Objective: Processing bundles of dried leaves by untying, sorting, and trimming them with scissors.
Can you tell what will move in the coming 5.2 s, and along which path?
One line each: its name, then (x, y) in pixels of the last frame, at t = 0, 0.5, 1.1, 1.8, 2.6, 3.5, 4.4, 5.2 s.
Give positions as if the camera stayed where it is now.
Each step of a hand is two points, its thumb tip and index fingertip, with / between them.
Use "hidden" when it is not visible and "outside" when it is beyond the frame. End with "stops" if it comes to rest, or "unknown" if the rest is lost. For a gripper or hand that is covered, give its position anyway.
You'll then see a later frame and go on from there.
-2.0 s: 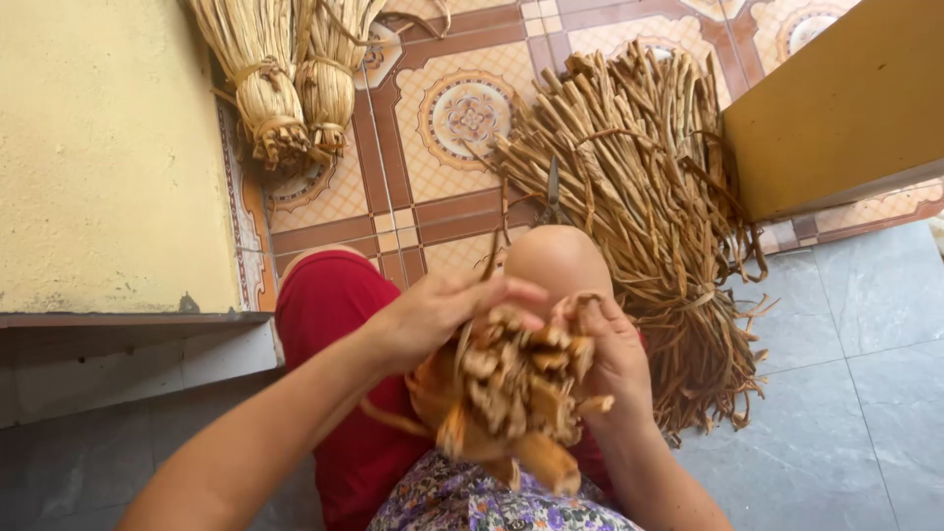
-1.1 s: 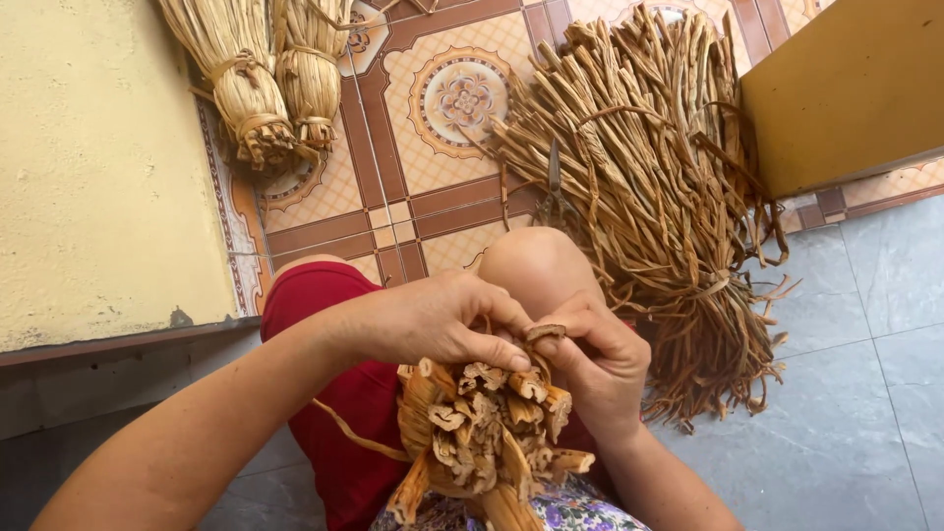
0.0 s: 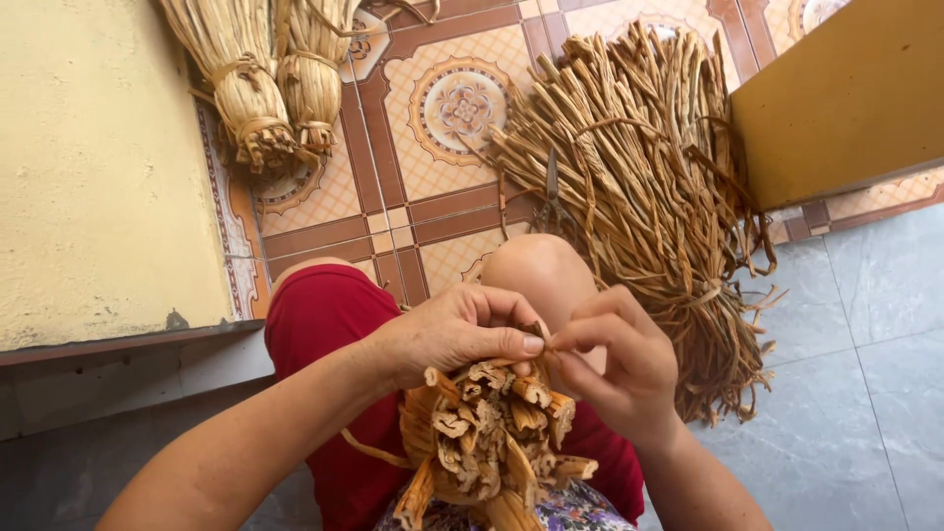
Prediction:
tied bundle of long tan dried leaves: (481, 428) (472, 442) (484, 438) (474, 451) (455, 458) (234, 156) (197, 149) (206, 101)
left hand: (532, 343)/(542, 350) (508, 377)/(519, 361) (521, 382)/(527, 371) (503, 403)/(503, 392) (448, 442)/(441, 423) outside (81, 144)/(65, 64) (169, 173)/(68, 82)
right hand: (557, 352)/(563, 340) (557, 396)/(526, 388) (548, 370)/(528, 359) (546, 392)/(533, 387) (517, 448)/(517, 437) (499, 286)/(493, 179) (486, 232)/(499, 112) (529, 231)/(511, 152)

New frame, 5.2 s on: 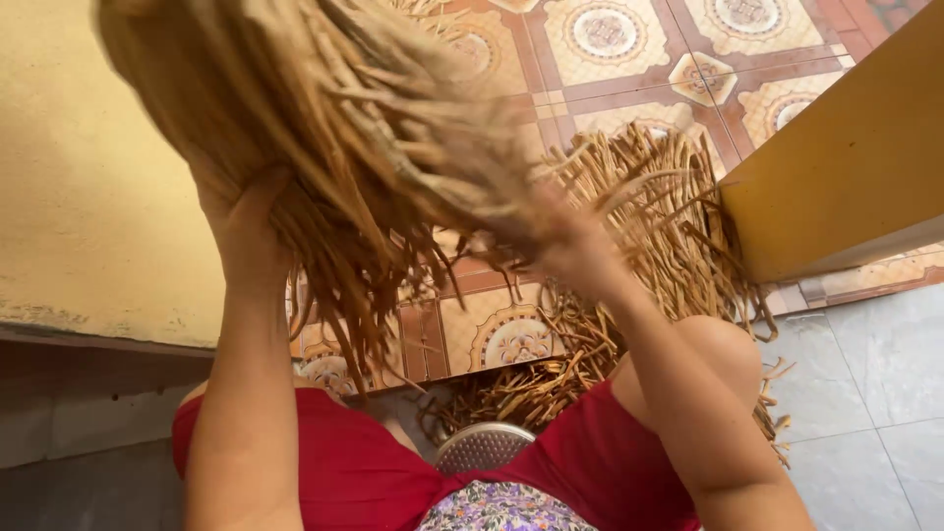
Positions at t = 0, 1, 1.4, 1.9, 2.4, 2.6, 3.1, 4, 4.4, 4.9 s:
tied bundle of long tan dried leaves: (317, 125) (613, 139) (682, 103) (742, 73) (419, 226) (420, 249) (409, 257) (435, 234) stops
metal scissors: (559, 241) (559, 241) (559, 241) (559, 241) (559, 241) (559, 241) (559, 241) (577, 270) (523, 322) (510, 326)
left hand: (281, 175)/(226, 106) (425, 276)/(419, 217) (358, 215)/(333, 185) (346, 196)/(340, 172) (187, 255)/(211, 244) (275, 334)/(266, 313) (254, 355)/(227, 355) (467, 310)/(467, 301) (469, 293)/(472, 288) (482, 301)/(475, 297)
right hand: (551, 250)/(538, 182) (730, 86)/(776, 32) (678, 99)/(693, 44) (520, 135)/(509, 103) (365, 289)/(344, 244) (394, 315)/(382, 290) (559, 280)/(570, 270) (580, 270)/(584, 269) (523, 337)/(523, 348) (505, 343)/(505, 344)

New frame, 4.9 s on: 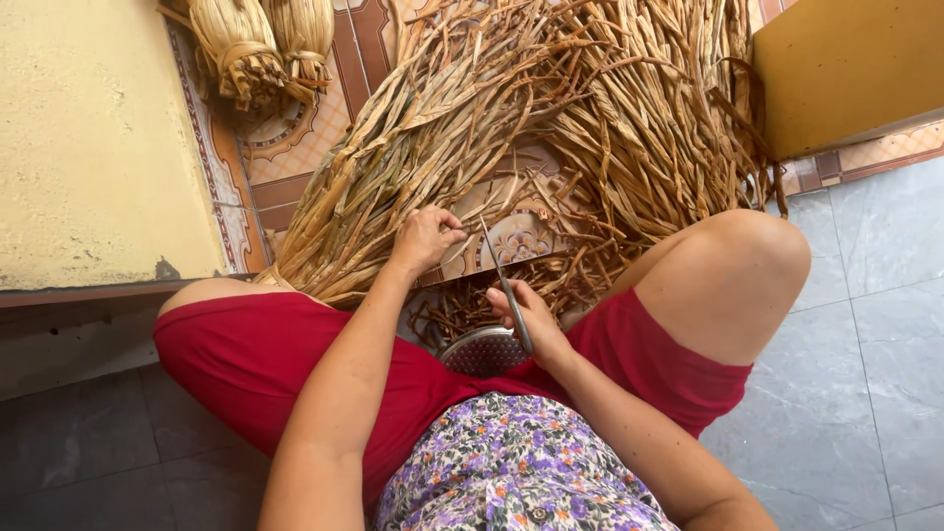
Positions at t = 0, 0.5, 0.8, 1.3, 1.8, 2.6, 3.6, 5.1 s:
metal scissors: (506, 288) (546, 282) (540, 281) (531, 275) (550, 269) (540, 255) (512, 262) (548, 243)
left hand: (464, 234)/(454, 228) (484, 259)/(471, 241) (494, 245)/(492, 239) (470, 235)/(475, 233) (489, 256)/(490, 254) (459, 215)/(444, 202) (476, 247)/(472, 242) (464, 238)/(456, 231)
right hand: (493, 291)/(493, 287) (538, 276)/(527, 287) (531, 281)/(526, 286) (526, 273)/(517, 285) (540, 266)/(535, 276) (526, 258)/(524, 250) (504, 268)/(499, 264) (543, 243)/(539, 239)

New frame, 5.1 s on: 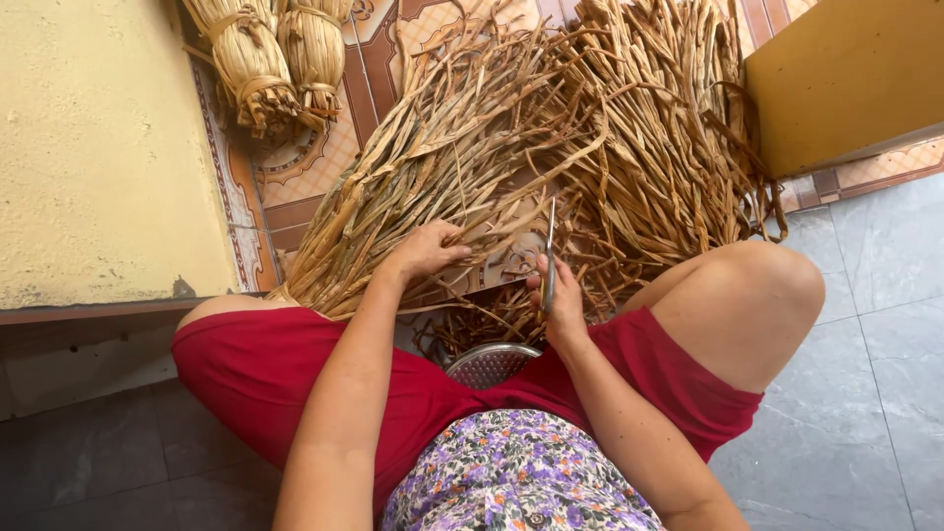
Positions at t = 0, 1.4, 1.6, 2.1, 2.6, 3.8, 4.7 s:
metal scissors: (550, 258) (593, 273) (576, 283) (534, 289) (534, 282) (560, 288) (584, 289)
left hand: (468, 253)/(461, 247) (492, 243)/(492, 240) (476, 219)/(481, 216) (474, 224)/(476, 218) (482, 234)/(482, 237) (487, 221)/(490, 217) (488, 232)/(494, 225)
right hand: (545, 258)/(541, 254) (584, 274)/(580, 261) (566, 293)/(565, 276) (527, 295)/(524, 283) (526, 290)/(520, 282) (552, 293)/(543, 287) (573, 296)/(563, 287)

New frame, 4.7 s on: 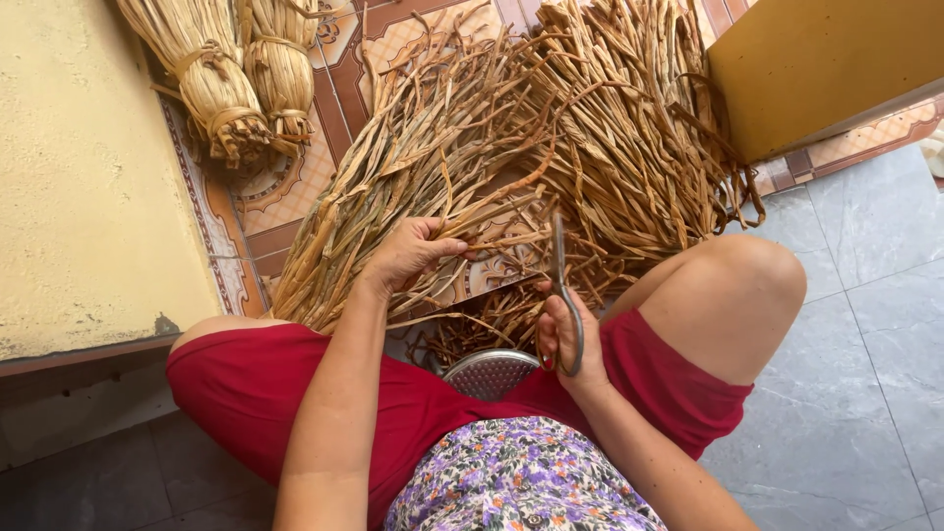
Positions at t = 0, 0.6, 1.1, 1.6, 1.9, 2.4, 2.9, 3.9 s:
metal scissors: (562, 291) (545, 292) (582, 281) (567, 308) (544, 294) (591, 287) (612, 289) (531, 275)
left hand: (462, 243)/(469, 235) (475, 245)/(485, 234) (483, 262)/(494, 248) (464, 212)/(475, 208) (456, 234)/(472, 231) (454, 248)/(467, 245) (457, 256)/(467, 252) (519, 351)/(511, 328)
right hand: (551, 298)/(542, 290) (537, 300)/(529, 282) (570, 284)/(564, 278) (558, 319)/(548, 294) (544, 300)/(518, 278) (564, 296)/(583, 262) (588, 299)/(592, 275) (511, 282)/(526, 251)

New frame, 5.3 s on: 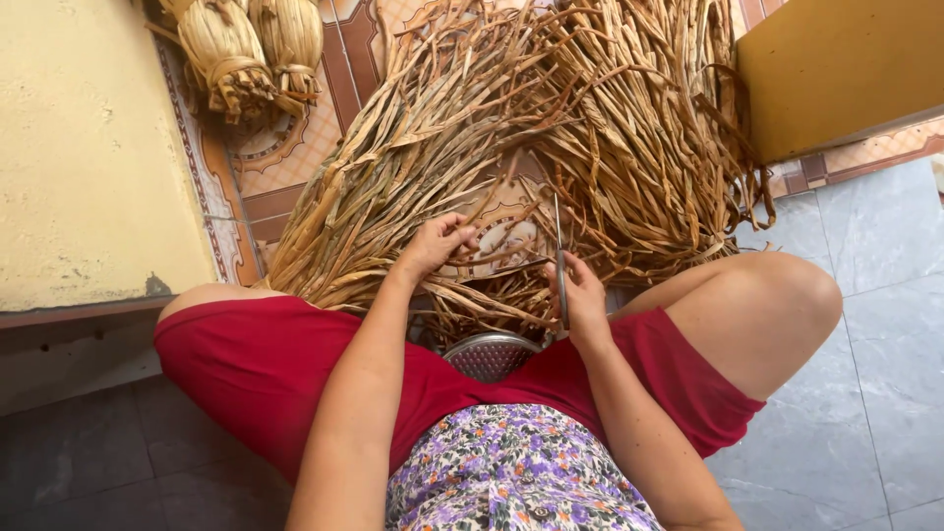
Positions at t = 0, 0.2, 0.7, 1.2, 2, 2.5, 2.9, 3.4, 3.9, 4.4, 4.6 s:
metal scissors: (561, 265) (547, 283) (530, 275) (518, 280) (460, 321) (464, 316) (464, 317) (465, 310) (538, 268) (518, 284) (512, 275)
left hand: (473, 230)/(478, 231) (468, 220)/(476, 225) (478, 240)/(487, 251) (486, 290)/(485, 292) (341, 178)/(394, 185) (453, 223)/(426, 202) (444, 240)/(439, 224) (455, 256)/(465, 245) (430, 214)/(438, 220) (438, 221)/(444, 222) (444, 229)/(452, 232)
right hand: (552, 267)/(556, 255) (534, 279)/(537, 261) (518, 283)/(518, 268) (510, 279)/(520, 256) (469, 332)/(463, 301) (469, 331)/(463, 301) (470, 332)/(464, 303) (467, 325)/(463, 295) (524, 278)/(524, 262) (505, 287)/(509, 265) (500, 284)/(498, 269)

